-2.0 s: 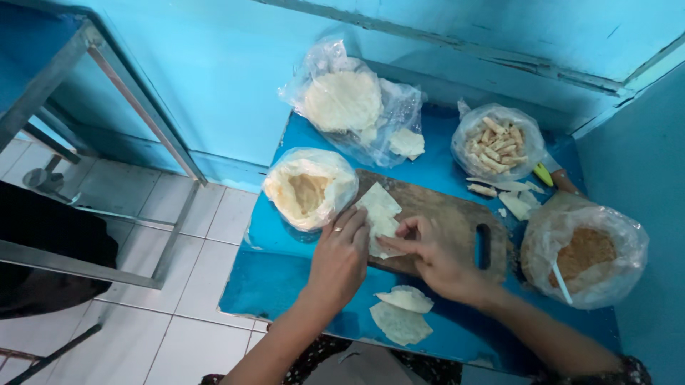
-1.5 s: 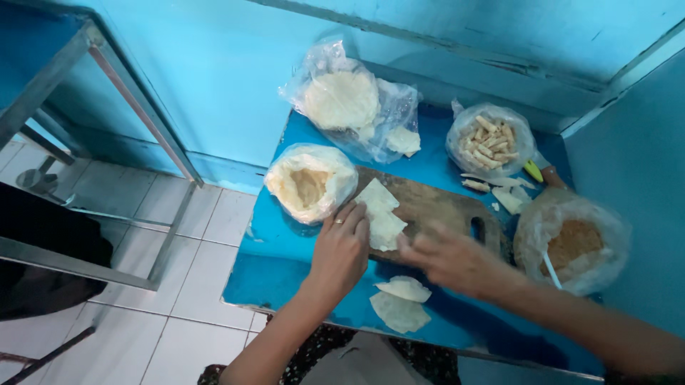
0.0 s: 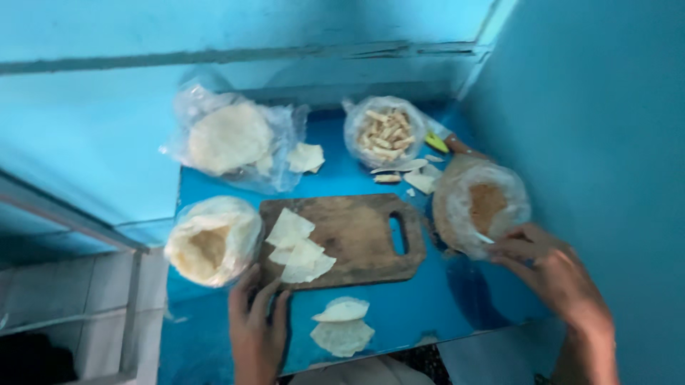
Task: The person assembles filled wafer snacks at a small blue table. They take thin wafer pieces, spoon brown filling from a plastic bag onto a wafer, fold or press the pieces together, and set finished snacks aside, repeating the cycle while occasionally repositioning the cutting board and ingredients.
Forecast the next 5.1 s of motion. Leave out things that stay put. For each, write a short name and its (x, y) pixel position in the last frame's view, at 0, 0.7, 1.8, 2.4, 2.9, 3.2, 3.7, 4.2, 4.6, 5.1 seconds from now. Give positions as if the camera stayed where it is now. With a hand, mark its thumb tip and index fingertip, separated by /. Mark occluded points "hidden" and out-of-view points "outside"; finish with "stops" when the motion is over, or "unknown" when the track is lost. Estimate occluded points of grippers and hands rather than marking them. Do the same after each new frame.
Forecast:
white plastic spoon: (487, 240) hidden (482, 223) (506, 226) (513, 231) (508, 228) (384, 228) (328, 251) (331, 256) (330, 260)
right hand: (496, 259)/(493, 244) (468, 249)/(462, 233) (500, 227)/(501, 222) (543, 232)/(528, 230) (560, 235)/(545, 237) (551, 232)/(536, 231) (419, 216)/(405, 217) (355, 243)/(344, 241) (358, 263)/(350, 258) (357, 263)/(348, 257)

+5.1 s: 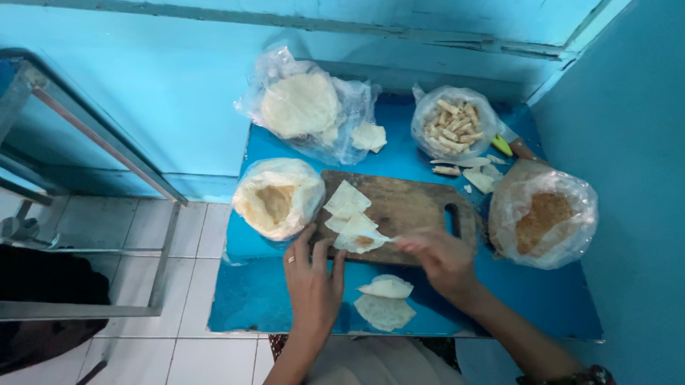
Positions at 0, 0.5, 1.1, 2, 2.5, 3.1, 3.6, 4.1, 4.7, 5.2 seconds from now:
white plastic spoon: (383, 238) (552, 239) (565, 242) (369, 246) (527, 227) (546, 236) stops
left hand: (341, 253)/(327, 241) (341, 256)/(328, 242) (341, 258)/(328, 245) (342, 255)/(328, 241) (344, 255)/(334, 241) (351, 252)/(348, 244) (348, 254)/(354, 238) (347, 244)/(356, 233) (355, 244)/(360, 233) (359, 248)/(357, 242)
right hand: (413, 245)/(406, 239) (586, 250)/(581, 250) (614, 253)/(595, 251) (383, 265)/(383, 256) (600, 261)/(577, 249) (472, 258)/(473, 247) (389, 245)/(385, 229) (394, 247)/(390, 225) (387, 241)/(386, 219) (383, 241)/(385, 215)

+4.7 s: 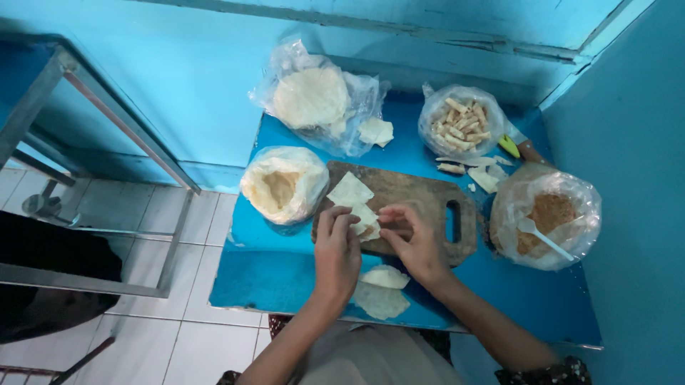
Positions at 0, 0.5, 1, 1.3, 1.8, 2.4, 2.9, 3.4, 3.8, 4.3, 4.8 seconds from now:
thin pale wafer piece: (366, 228) (367, 228) (361, 229) (360, 224) (358, 217) (360, 215) (363, 213) (364, 209) (359, 196) (359, 190) (359, 189)
left hand: (350, 231)/(356, 221) (355, 236)/(352, 230) (348, 238)/(351, 229) (347, 241)/(347, 229) (353, 217)/(349, 213) (352, 216)/(355, 212) (350, 219)/(352, 212) (352, 214)/(356, 208) (355, 205)/(357, 196) (344, 219)/(347, 202) (347, 225)/(347, 211)
right hand: (383, 231)/(384, 210) (379, 232)/(383, 207) (376, 230)/(376, 208) (373, 240)/(374, 209) (363, 221)/(369, 207) (370, 218)/(373, 204) (372, 212)/(375, 204) (369, 208)/(374, 198) (367, 205)/(367, 194) (356, 183)/(358, 165) (360, 190)/(362, 178)

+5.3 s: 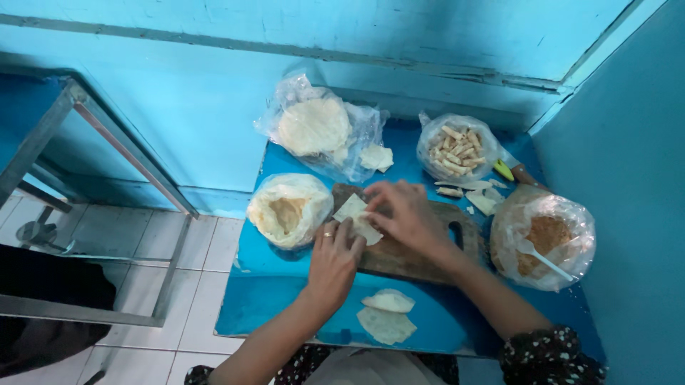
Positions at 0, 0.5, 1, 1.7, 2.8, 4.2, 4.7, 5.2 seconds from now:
white plastic spoon: (544, 260) (544, 260) (544, 260) (544, 253) (526, 244) (386, 237) (392, 233) (567, 261)
thin pale wafer piece: (366, 211) (476, 138) hidden hidden hidden hidden hidden hidden
thin pale wafer piece: (368, 232) (368, 232) (376, 237) (385, 241) (372, 244) stops
left hand: (356, 251)/(356, 240) (357, 254)/(357, 238) (360, 258)/(364, 239) (370, 271)/(380, 249) (348, 256)/(346, 249) (350, 253)/(349, 247) (349, 252)/(345, 245) (350, 255)/(348, 253)
right hand: (373, 215)/(371, 191) (467, 137)/(483, 120) (564, 241)/(562, 221) (565, 268)/(560, 259) (553, 261)/(559, 256) (419, 242)/(408, 235) (425, 238)/(418, 230) (596, 287)/(604, 278)

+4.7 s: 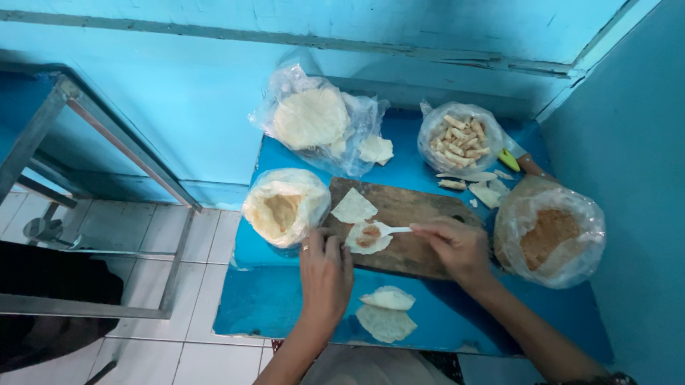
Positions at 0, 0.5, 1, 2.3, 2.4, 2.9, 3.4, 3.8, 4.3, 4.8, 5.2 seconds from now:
white plastic spoon: (391, 229) (573, 257) (553, 256) stops
left hand: (345, 250)/(341, 242) (347, 252)/(345, 250) (349, 249)/(352, 237) (359, 256)/(363, 237) (367, 253)/(366, 236) (361, 261)/(362, 251) (357, 265)/(360, 244) (353, 277)/(357, 250) (347, 258)/(350, 240) (349, 244)/(349, 241) (350, 253)/(353, 244)
right hand: (424, 234)/(417, 226) (603, 285)/(612, 276) (447, 257)/(445, 244) (383, 245)/(378, 230) (382, 244)/(378, 228) (379, 253)/(375, 239) (383, 244)/(378, 241) (378, 247)/(371, 241) (364, 263)/(368, 251) (360, 246)/(367, 236) (369, 250)/(372, 243)

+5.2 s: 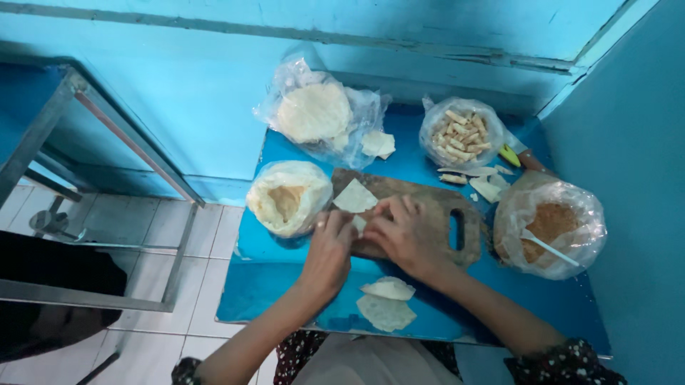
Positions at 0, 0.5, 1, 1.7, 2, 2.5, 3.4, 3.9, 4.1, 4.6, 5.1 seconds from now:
thin pale wafer piece: (360, 227) (361, 231) (359, 226) (361, 222) (357, 221) (368, 217) (392, 240) (396, 243) (398, 245) (381, 238) (391, 236)
left hand: (349, 242)/(353, 233) (351, 246)/(353, 236) (349, 235)/(355, 222) (342, 238)/(352, 211) (343, 236)/(349, 209) (353, 228)/(356, 213) (386, 252)/(386, 238) (390, 257)/(390, 243) (393, 257)/(393, 242) (383, 246)/(374, 223) (381, 248)/(382, 230)
right hand: (369, 239)/(371, 232) (367, 238)/(370, 222) (366, 234)/(373, 230) (364, 206)/(370, 201) (367, 230)/(367, 222) (390, 215)/(380, 196) (414, 233)/(403, 214) (408, 240)/(405, 210) (401, 243)/(409, 214) (401, 238)/(400, 204) (403, 236)/(399, 203)

